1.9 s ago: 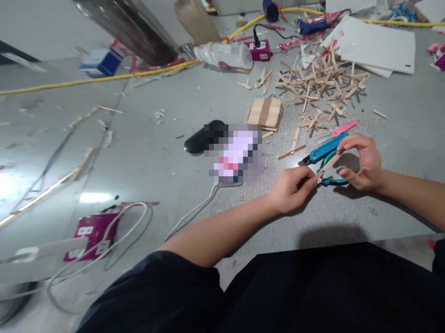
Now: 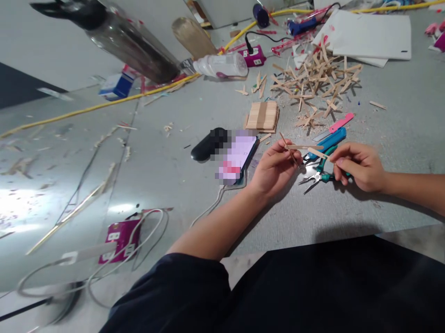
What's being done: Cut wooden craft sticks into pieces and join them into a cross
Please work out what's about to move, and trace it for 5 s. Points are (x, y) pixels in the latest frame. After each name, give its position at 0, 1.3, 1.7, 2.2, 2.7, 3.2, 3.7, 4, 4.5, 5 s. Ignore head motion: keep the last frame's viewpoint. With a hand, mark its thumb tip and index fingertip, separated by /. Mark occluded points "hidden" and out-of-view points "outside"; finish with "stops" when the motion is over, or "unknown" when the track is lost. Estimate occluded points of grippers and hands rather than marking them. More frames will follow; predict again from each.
wooden craft stick: (321, 154) (331, 169) (332, 178) (334, 173) (333, 171) (331, 171) (329, 171) (327, 171) (321, 174) (326, 174)
wooden craft stick: (298, 147) (305, 152) (313, 157) (318, 164) (324, 169) (319, 161) (322, 171) (318, 175) (318, 177) (318, 180)
wooden craft stick: (289, 148) (291, 164) (297, 170) (305, 179) (314, 189) hidden hidden hidden hidden hidden
left hand: (294, 156)/(286, 147) (294, 170)/(279, 162) (302, 163)/(291, 167) (310, 172)/(298, 178) (312, 178)/(319, 183) (316, 188)/(324, 187) (319, 195)/(323, 201) (320, 196)/(331, 194) (318, 178)/(304, 184) (319, 183)/(318, 181)
right hand: (330, 159)/(330, 162) (323, 165)/(326, 171) (325, 160)/(331, 171) (329, 152)/(333, 161) (330, 159)/(333, 167) (321, 173)/(319, 165) (322, 191)/(306, 163) (316, 185)/(320, 177) (321, 174)/(329, 174) (321, 186)/(320, 176)

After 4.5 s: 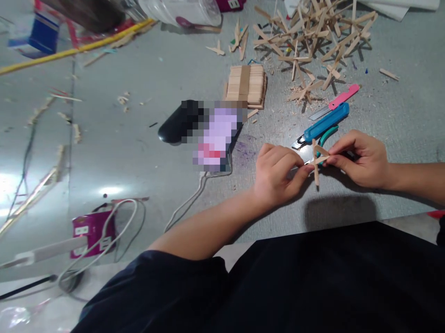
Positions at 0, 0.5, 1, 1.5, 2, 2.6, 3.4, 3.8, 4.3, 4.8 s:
wooden craft stick: (318, 161) (325, 160) (322, 152) (325, 154) (324, 159) (324, 161) (325, 153) (323, 161) (323, 185) (323, 183)
wooden craft stick: (316, 165) (315, 167) (315, 166) (314, 166) (315, 165) (318, 168) (316, 163) (316, 162) (308, 185) (307, 187)
wooden craft stick: hidden hidden (306, 154) (305, 157) (305, 159) (307, 162) (306, 153) (305, 163) (312, 169) (311, 168)
left hand: (316, 166)/(299, 172) (316, 171)/(315, 169) (314, 166)/(312, 168) (318, 170)/(317, 168) (318, 171)/(315, 167) (320, 172)/(318, 170) (317, 166)/(319, 164) (323, 174)/(320, 161) (325, 183)/(332, 162) (322, 184)/(333, 162)
right hand: (320, 161)/(327, 160) (318, 174)/(318, 163) (315, 171)/(318, 166) (321, 169)/(316, 133) (322, 171)/(307, 145) (321, 171)/(303, 143) unknown

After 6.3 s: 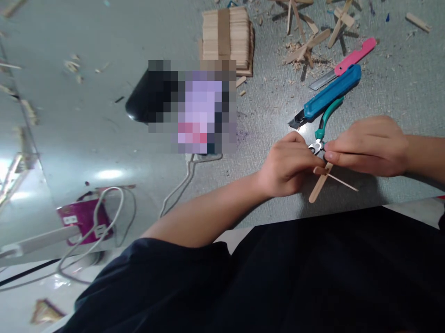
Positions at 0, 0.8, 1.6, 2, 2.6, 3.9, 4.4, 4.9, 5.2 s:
wooden craft stick: (338, 180) (337, 158) (324, 134) (328, 136) (324, 143) (321, 142) (333, 105) (385, 39) outside
wooden craft stick: (321, 183) (319, 171) (324, 146) (321, 142) (322, 140) (319, 142) (340, 107) (380, 43) outside
left hand: (325, 173)/(322, 174) (320, 169)/(320, 160) (316, 148)/(319, 137) (319, 146)/(322, 139) (323, 154)/(319, 145) (320, 148)/(314, 131) (291, 125)/(288, 108) (292, 121)/(294, 113) (292, 121)/(295, 115)
right hand: (330, 158)/(328, 161) (332, 163)/(320, 149) (329, 146)/(324, 145) (332, 153)/(326, 137) (331, 153)/(325, 151) (326, 150)/(312, 149) (340, 112)/(335, 110) (375, 50)/(376, 50) (418, 1)/outside

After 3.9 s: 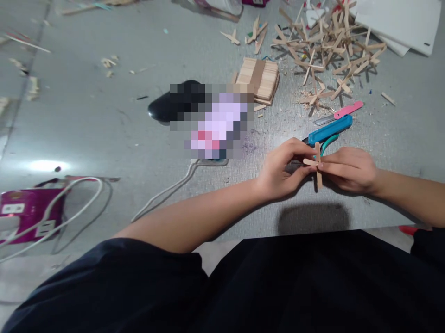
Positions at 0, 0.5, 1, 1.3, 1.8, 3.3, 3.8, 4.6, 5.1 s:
smartphone with lit screen: (219, 127) (219, 127) (219, 127) (219, 127) (219, 127) (219, 127) (230, 118) (213, 141) (220, 145)
wooden craft stick: (320, 166) (331, 139) (367, 106) (393, 85) (383, 52) hidden hidden hidden hidden
wooden craft stick: (318, 166) (336, 142) (364, 107) (390, 85) (380, 56) hidden hidden hidden hidden
wooden craft stick: hidden hidden hidden hidden hidden hidden (261, 107) (257, 110) (235, 102)
left hand: (319, 170)/(317, 156) (297, 149)/(298, 136) (298, 146)/(301, 141) (297, 146)/(301, 142) (301, 147)/(306, 149) (302, 147)/(306, 146) (254, 124)/(222, 93) (221, 155)/(200, 122) (224, 161)/(212, 143)
right hand: (322, 173)/(313, 170) (335, 145)/(332, 143) (360, 110)/(361, 110) (386, 88)/(390, 87) (384, 65)/(385, 57) unknown

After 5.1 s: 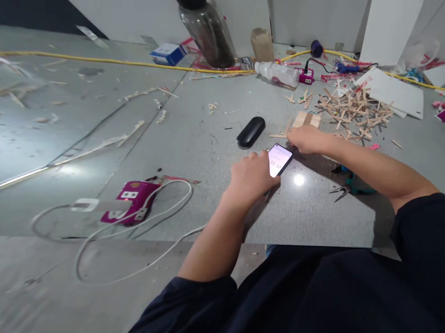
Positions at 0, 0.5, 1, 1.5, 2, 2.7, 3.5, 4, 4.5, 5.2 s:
green-handled pliers: (350, 189) (350, 189) (350, 189) (350, 189) (350, 189) (354, 188) (391, 203) stops
blue utility knife: (341, 169) (341, 169) (341, 169) (341, 169) (341, 169) (343, 167) (379, 180) (400, 186) stops
wooden craft stick: (280, 136) (275, 126) (270, 116) (278, 120) (275, 116) (343, 151) (384, 165) (336, 208) (324, 153) (331, 171)
left hand: (273, 176)/(264, 163) (272, 176)/(264, 163) (274, 177)/(265, 162) (273, 177)/(264, 163) (276, 170)/(264, 159) (329, 190)/(323, 181) (320, 170)/(320, 172) (305, 155)/(306, 160) (307, 155)/(306, 160) (317, 172)/(314, 166)
right hand: (296, 142)/(290, 142) (287, 133)/(282, 133) (284, 121)/(278, 120) (292, 126)/(293, 119) (292, 119)/(292, 119) (346, 160)/(341, 161) (384, 175)/(379, 175) (348, 202)/(345, 203) (335, 155)/(333, 158) (347, 172)/(342, 174)

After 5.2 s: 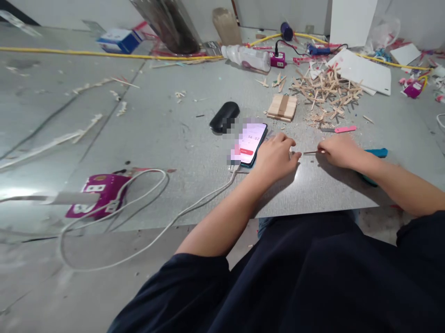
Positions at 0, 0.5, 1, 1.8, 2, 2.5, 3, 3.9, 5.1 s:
green-handled pliers: (366, 178) (366, 178) (366, 178) (366, 178) (366, 178) (366, 178) (366, 178) (366, 178) (345, 167)
wooden craft stick: (311, 153) (322, 146) (322, 134) (313, 159) (310, 167) (312, 164) (311, 168) (321, 159) (321, 159)
wooden craft stick: hidden (296, 149) (303, 154) (302, 153) (298, 146) (308, 144) stops
left hand: (295, 153)/(293, 148) (286, 163)/(284, 162) (284, 162)/(286, 164) (284, 160)/(287, 162) (282, 155)/(283, 155) (302, 168)/(302, 168) (297, 162)/(299, 166) (286, 155)/(288, 159) (376, 190)/(369, 170)
right hand: (325, 151)/(321, 154) (332, 143)/(328, 148) (328, 132)/(327, 137) (346, 136)/(345, 139) (323, 165)/(320, 167) (347, 130)/(337, 134) (351, 138)/(353, 141) (345, 127)/(341, 129) unknown

